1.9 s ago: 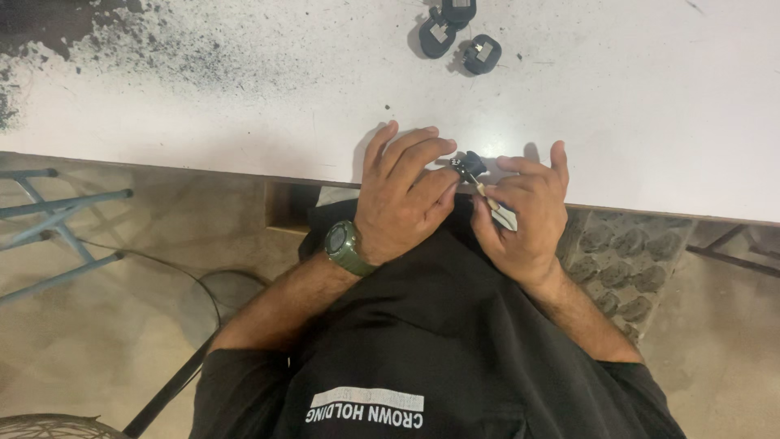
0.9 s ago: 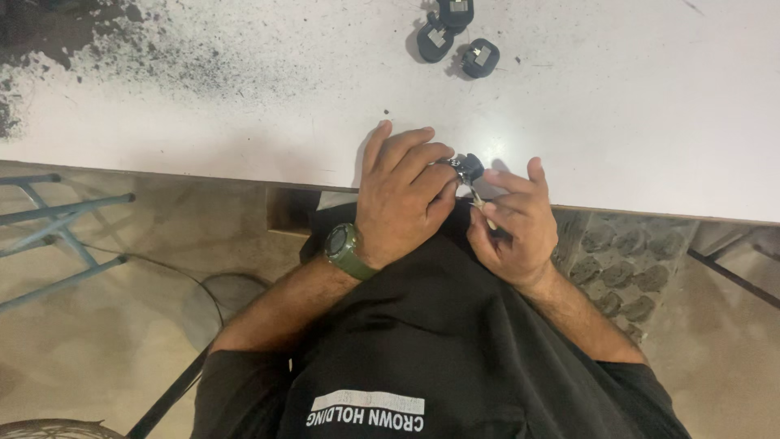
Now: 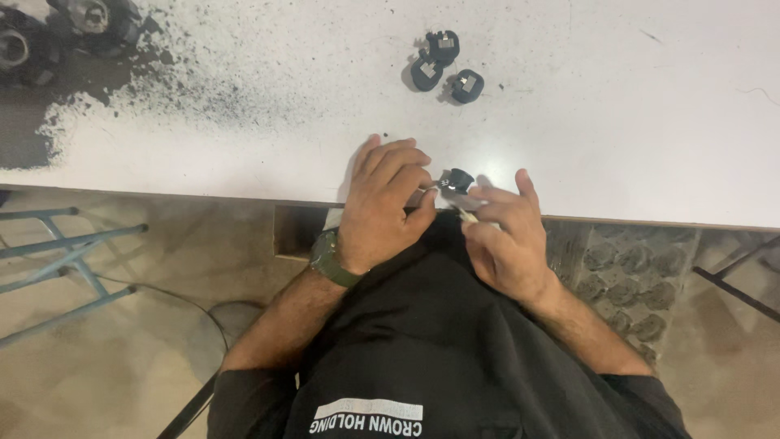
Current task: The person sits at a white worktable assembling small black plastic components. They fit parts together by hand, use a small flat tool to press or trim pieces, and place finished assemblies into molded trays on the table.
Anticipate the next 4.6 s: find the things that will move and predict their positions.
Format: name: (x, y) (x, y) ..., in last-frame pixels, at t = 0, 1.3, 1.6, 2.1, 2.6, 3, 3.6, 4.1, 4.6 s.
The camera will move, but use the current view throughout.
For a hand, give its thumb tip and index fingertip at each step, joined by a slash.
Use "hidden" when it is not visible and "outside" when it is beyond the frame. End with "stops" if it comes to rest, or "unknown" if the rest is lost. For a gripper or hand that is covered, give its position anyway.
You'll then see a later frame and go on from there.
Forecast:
small craft knife with taped handle: (468, 217) (478, 168) (473, 171) (498, 191) (472, 222) (477, 224) (475, 222) (465, 217) hidden
left hand: (430, 195)/(428, 182) (435, 202)/(436, 193) (446, 185)/(443, 177) (442, 197)/(434, 194) (442, 202)/(437, 195) (438, 199)/(434, 190) (440, 196)/(435, 190) (433, 201)/(429, 195) (428, 199)/(429, 190)
right hand: (469, 222)/(469, 230) (457, 203)/(471, 181) (457, 211)/(466, 185) (480, 202)/(486, 194) (463, 221)/(474, 214) (464, 218)/(475, 211) (461, 216)/(472, 209) (457, 213)/(464, 211) (453, 216)/(454, 203)

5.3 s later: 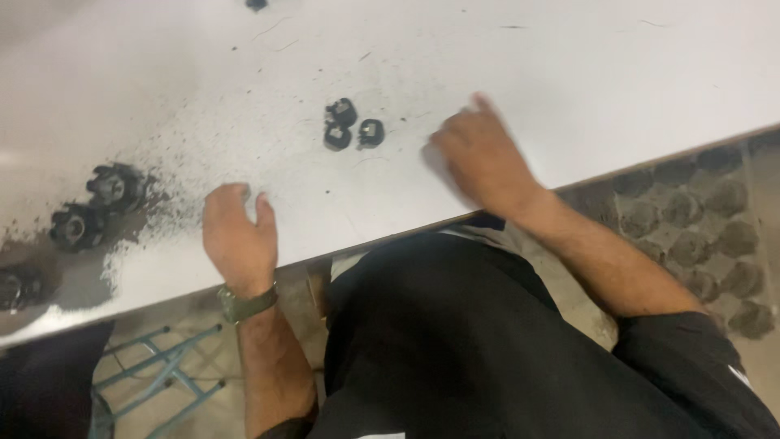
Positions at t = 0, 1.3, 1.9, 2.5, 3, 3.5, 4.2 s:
small craft knife with taped handle: hidden (446, 169) (462, 229) (449, 231) (448, 233) (441, 232) (442, 233)
small black plastic bobbin component: (370, 133) (419, 193) (411, 200) stops
left hand: (262, 197)/(248, 189) (412, 219)/(406, 206) (416, 215)/(412, 204) (412, 220)/(409, 209) (410, 216)/(410, 204) (403, 219)/(401, 211) (405, 220)/(400, 213)
right hand: (436, 150)/(436, 140) (431, 211)/(438, 182) (452, 223)/(452, 218) (438, 226)/(437, 217) (436, 225)/(436, 219) stops

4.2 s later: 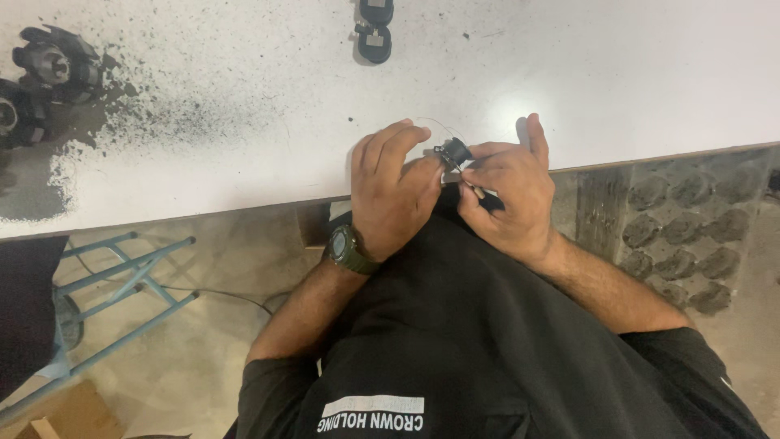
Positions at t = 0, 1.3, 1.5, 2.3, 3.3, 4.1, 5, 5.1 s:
small craft knife with taped handle: (478, 190) (494, 102) (470, 123) (466, 121) (475, 130) (489, 190) (508, 118) (489, 118)
small black plastic bobbin component: (453, 154) (453, 149) (452, 152) (456, 153) (455, 158) (467, 156) outside outside
small black plastic bobbin component: (374, 44) (374, 44) (374, 44) (374, 44) (374, 44) (374, 44) (423, 105) (439, 138)
left hand: (437, 168)/(434, 159) (444, 154)/(437, 145) (443, 159)/(438, 152) (441, 169)/(441, 160) (432, 168)/(428, 163) (452, 173)/(438, 168) (444, 117)/(423, 95) (454, 155)/(432, 127)
right hand: (468, 182)/(472, 178) (469, 176)/(487, 127) (456, 168)/(464, 140) (455, 169)/(463, 141) (451, 172)/(468, 144) (479, 178)/(482, 175) (494, 156)/(493, 134) (468, 174)/(476, 135)

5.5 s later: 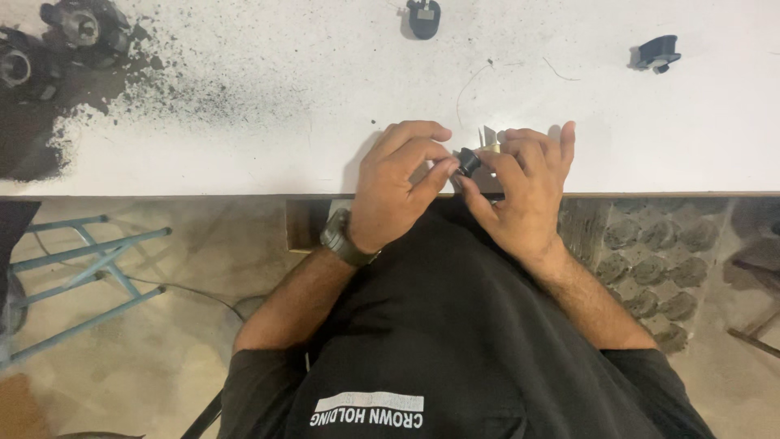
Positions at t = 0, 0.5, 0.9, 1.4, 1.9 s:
small craft knife with taped handle: (492, 145) (511, 172) (490, 206) stops
left hand: (454, 165)/(445, 157) (467, 200)/(444, 174) (452, 189)/(450, 173) (448, 183)/(451, 172) (449, 177)/(446, 173)
right hand: (463, 182)/(479, 155) (491, 187)/(494, 177) (476, 194)/(484, 187) (474, 190)/(480, 182) (470, 194)/(478, 186)

